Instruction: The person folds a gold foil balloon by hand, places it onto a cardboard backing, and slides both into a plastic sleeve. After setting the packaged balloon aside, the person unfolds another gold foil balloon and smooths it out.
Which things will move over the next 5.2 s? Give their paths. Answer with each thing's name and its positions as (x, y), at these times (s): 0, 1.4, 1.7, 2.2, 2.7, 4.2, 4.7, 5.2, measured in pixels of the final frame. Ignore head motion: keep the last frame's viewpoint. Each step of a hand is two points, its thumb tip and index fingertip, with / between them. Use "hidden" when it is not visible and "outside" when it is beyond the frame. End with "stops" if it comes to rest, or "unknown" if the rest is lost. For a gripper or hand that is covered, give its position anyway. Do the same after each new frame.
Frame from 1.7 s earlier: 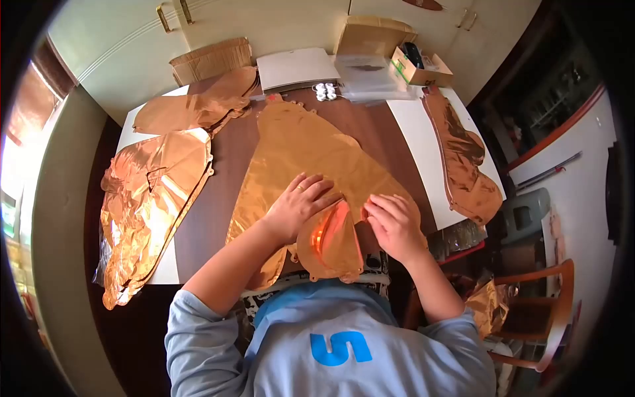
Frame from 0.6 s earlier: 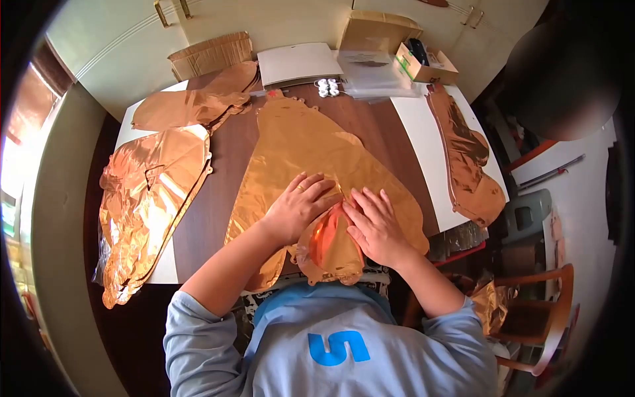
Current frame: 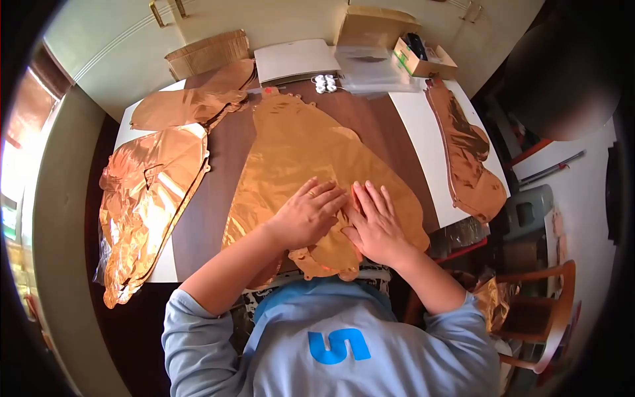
gold foil balloon: (313, 167) (302, 165) (291, 162) (291, 160) (295, 175) (299, 164) (307, 166) (307, 167)
left hand: (332, 217)/(346, 195) (332, 220)/(345, 199) (333, 218)/(346, 197) (333, 221)/(347, 199) (266, 214)/(256, 183) (324, 233)/(322, 189) stops
right hand: (345, 231)/(344, 199) (348, 140)/(356, 139) (337, 130)/(329, 125) (324, 160)/(315, 138) (325, 167)/(318, 137) (325, 171)/(319, 141) (409, 214)/(427, 196) (412, 214)/(422, 211)

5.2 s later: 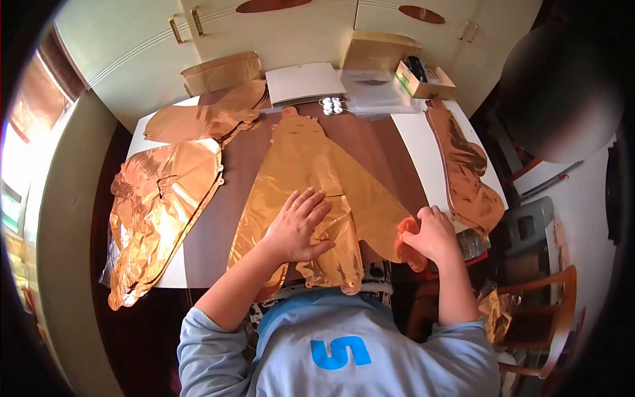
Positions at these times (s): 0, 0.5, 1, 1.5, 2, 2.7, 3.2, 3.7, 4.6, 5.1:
gold foil balloon: (316, 183) (301, 181) (298, 183) (311, 198) (313, 212) (307, 208) (316, 198) (300, 203) (309, 202) (311, 197)
left hand: (330, 244)/(327, 203) (331, 244)/(328, 203) (321, 246)/(328, 202) (300, 210)/(301, 185) (321, 182)/(322, 166) (335, 170)/(334, 144) (332, 145)/(319, 116) (261, 264)/(252, 258) (289, 235)/(277, 201) (315, 244)/(307, 203)
right hand: (412, 226)/(421, 224) (363, 248)/(370, 242) (332, 202)/(335, 172) (326, 209)/(330, 174) (324, 209)/(328, 176) (330, 235)/(335, 196) (333, 241)/(338, 202) (333, 241)/(337, 201) (344, 240)/(334, 204) (344, 242)/(333, 205)

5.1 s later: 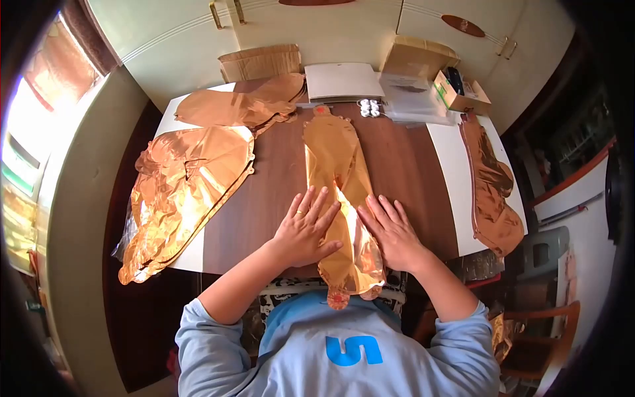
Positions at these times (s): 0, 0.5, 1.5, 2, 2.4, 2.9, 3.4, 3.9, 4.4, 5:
left hand: (339, 244)/(336, 202) (337, 239)/(335, 201) (323, 244)/(319, 203) (326, 248)/(319, 202) (328, 253)/(319, 201) (325, 246)/(318, 200) (308, 176)/(300, 147) (317, 206)/(311, 175) (314, 162)/(300, 135) (344, 232)/(328, 191)
right hand: (367, 245)/(362, 208) (373, 234)/(366, 213) (376, 236)/(370, 209) (377, 237)/(370, 213) (376, 236)/(371, 212) (332, 271)/(328, 253) (330, 271)/(322, 252) (327, 273)/(321, 252) (330, 273)/(324, 248) (356, 237)/(364, 198)

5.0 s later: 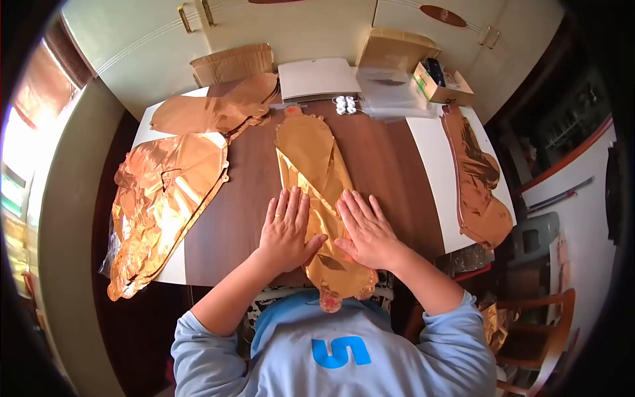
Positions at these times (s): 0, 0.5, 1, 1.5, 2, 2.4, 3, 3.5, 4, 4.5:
gold foil balloon: (320, 197) (322, 226) (333, 184) (320, 179) (318, 176) (317, 179) (328, 263) (328, 263) (332, 281) (334, 272)
cardboard backing card printed FALL: (317, 77) (317, 77) (317, 77) (317, 77) (319, 79) (322, 61) (303, 159) (366, 172) (318, 216) (320, 213)
left hand: (323, 237)/(304, 196) (349, 200)/(349, 166) (332, 224)/(322, 180) (332, 241)/(316, 199) (331, 243)/(316, 201) (331, 243)/(316, 201) (270, 217)/(282, 203) (307, 222)/(310, 226) (316, 292)/(309, 273) (306, 265)/(304, 233)
right hand: (336, 242)/(342, 201) (334, 242)/(341, 201) (334, 242)/(343, 200) (352, 87)/(356, 76) (350, 87)/(357, 91) (353, 60)/(353, 66) (392, 163)/(387, 178) (373, 216)/(375, 200) (342, 248)/(336, 229) (366, 286)/(353, 268)

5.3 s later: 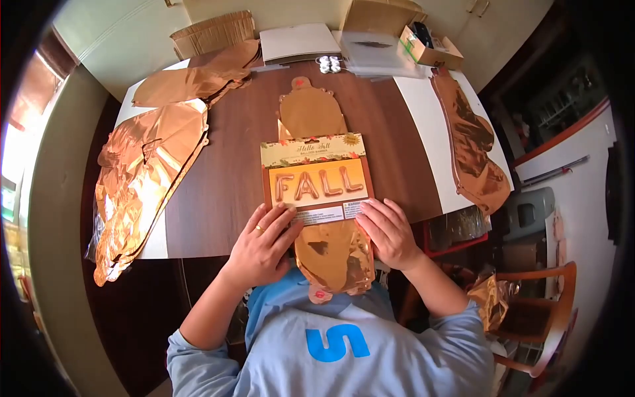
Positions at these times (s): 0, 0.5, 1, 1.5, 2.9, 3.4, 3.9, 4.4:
gold foil balloon: (329, 240) (335, 246) (335, 252) (339, 257) (290, 145) (305, 178) (303, 185) (285, 141)
cardboard backing card printed FALL: (316, 180) (319, 185) (322, 189) (323, 195) (271, 186) (263, 184) (304, 144) (305, 200)
left hand: (285, 253)/(301, 223) (298, 246)/(306, 228) (302, 243)/(306, 230) (300, 250)/(305, 235) (349, 231)/(351, 189) (333, 252)/(327, 203) (314, 254)/(323, 212) (333, 281)/(340, 254)
right hand: (367, 231)/(359, 216) (368, 234)/(363, 225) (362, 245)/(361, 240) (366, 243)/(365, 237) (328, 255)/(321, 222) (360, 207)/(361, 179) (339, 120)/(345, 122) (341, 162)/(350, 164)

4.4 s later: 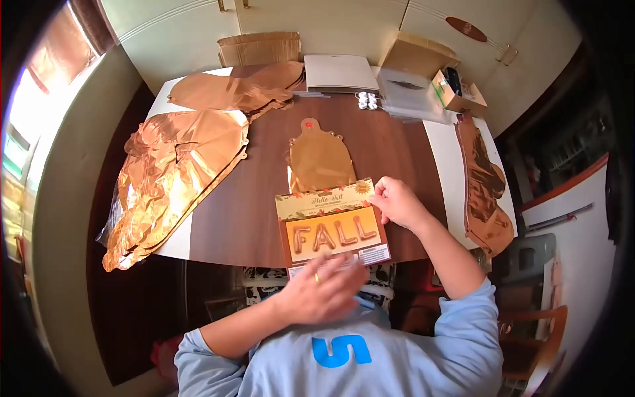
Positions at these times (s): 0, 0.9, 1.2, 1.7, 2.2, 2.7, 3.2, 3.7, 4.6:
gold foil balloon: (321, 169) (319, 185) (333, 216) (340, 227) (400, 209) (358, 230) (350, 226) (346, 224) (343, 220)
cardboard backing card printed FALL: (331, 226) (338, 226) (363, 249) (339, 246) (402, 216) (363, 237) (354, 235) (345, 235) (344, 232)
left hand: (351, 302)/(363, 279) (338, 272)/(346, 238) (333, 272)/(322, 249) (316, 281)/(329, 250) (322, 261)/(304, 215) (331, 245)/(333, 207) (321, 263)/(331, 223) (316, 266)/(326, 246) (316, 272)/(328, 262)
right hand: (369, 197)/(377, 199) (352, 189)/(350, 183) (368, 232)/(361, 223) (350, 272)/(346, 248) (406, 242)/(405, 230) (380, 281)/(386, 275) (353, 278)/(350, 260) (341, 274)/(340, 258) (344, 272)/(341, 257)

